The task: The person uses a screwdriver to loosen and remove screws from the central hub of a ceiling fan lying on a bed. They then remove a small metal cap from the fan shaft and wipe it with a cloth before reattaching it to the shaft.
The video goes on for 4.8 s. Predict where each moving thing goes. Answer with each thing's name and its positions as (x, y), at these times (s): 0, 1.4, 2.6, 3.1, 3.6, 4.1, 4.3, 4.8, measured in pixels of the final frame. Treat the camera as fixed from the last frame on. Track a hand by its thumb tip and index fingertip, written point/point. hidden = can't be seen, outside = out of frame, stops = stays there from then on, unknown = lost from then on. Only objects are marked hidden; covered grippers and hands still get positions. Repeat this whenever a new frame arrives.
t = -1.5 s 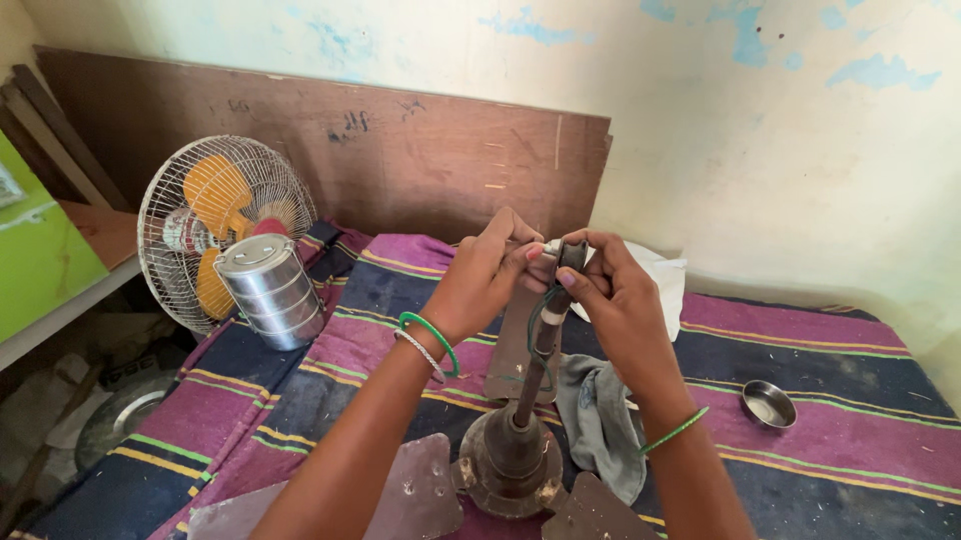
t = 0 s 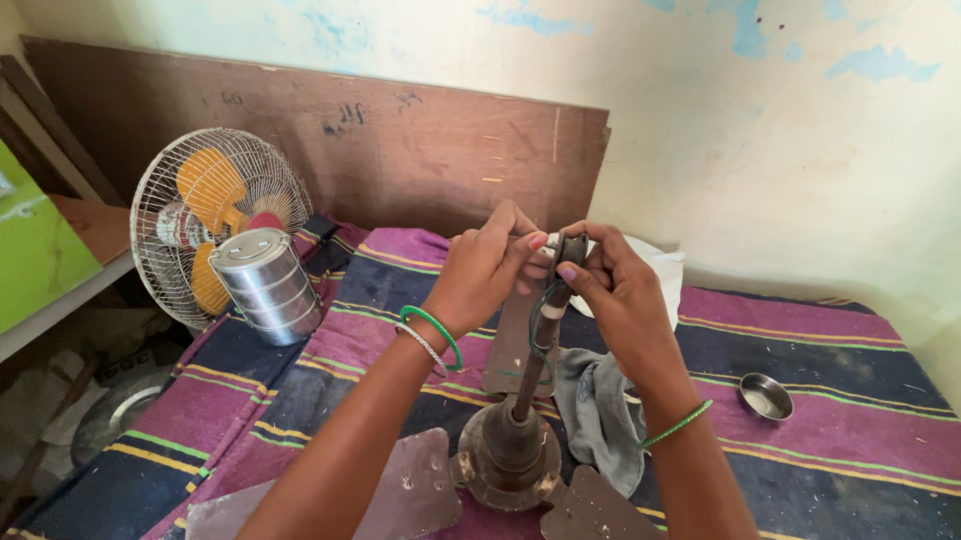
metal bolt: (548, 247) (548, 242) hidden (593, 247) stops
left hand: (543, 231)/(529, 241) (537, 238)/(542, 229) (548, 222)/(540, 243) (577, 246)/(558, 248) (592, 260)/(572, 236) stops
right hand: (562, 270)/(564, 236) (563, 265)/(585, 231) (561, 260)/(576, 237) (567, 261)/(576, 231) (622, 293)/(615, 279) (622, 262)/(630, 264) (619, 267)/(623, 254) (607, 267)/(616, 239)

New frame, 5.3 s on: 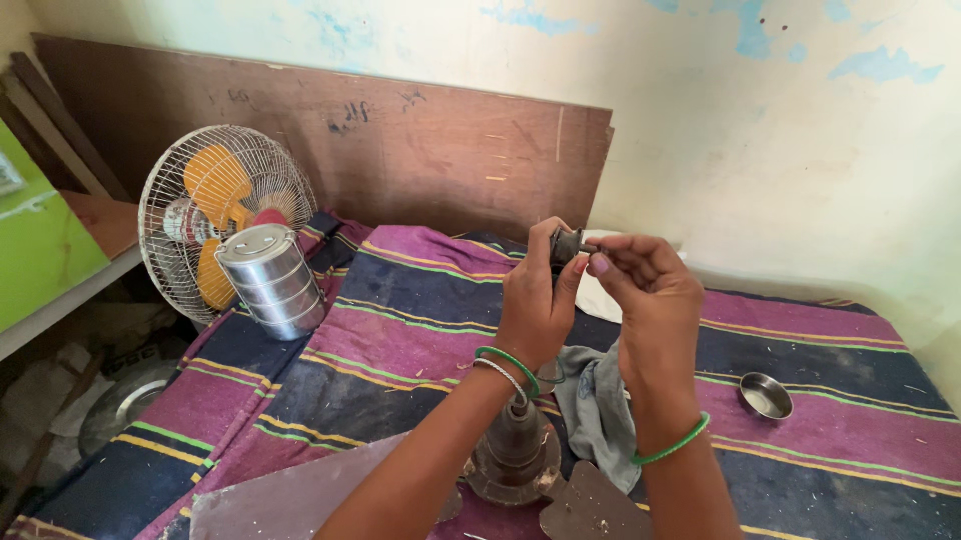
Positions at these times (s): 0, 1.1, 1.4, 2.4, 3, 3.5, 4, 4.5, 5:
right hand: (598, 261)/(607, 242) (603, 225)/(588, 265) (600, 230)/(588, 256) (594, 246)/(595, 240) (609, 219)/(610, 278) (591, 249)/(601, 243) (603, 228)/(591, 274) (614, 223)/(609, 287) (599, 262)/(601, 244)

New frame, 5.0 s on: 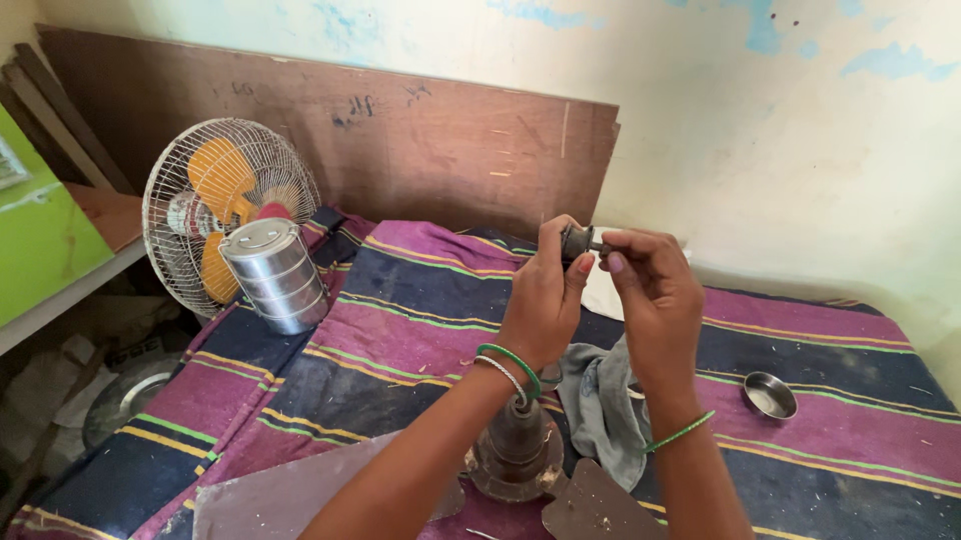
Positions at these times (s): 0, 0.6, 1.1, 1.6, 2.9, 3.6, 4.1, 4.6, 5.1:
right hand: (611, 258)/(612, 240) (613, 239)/(604, 252) (626, 222)/(616, 286) (606, 256)/(610, 240) (608, 259)/(616, 244) (621, 230)/(619, 283) (606, 250)/(612, 244) (613, 233)/(595, 263) (623, 221)/(613, 278)

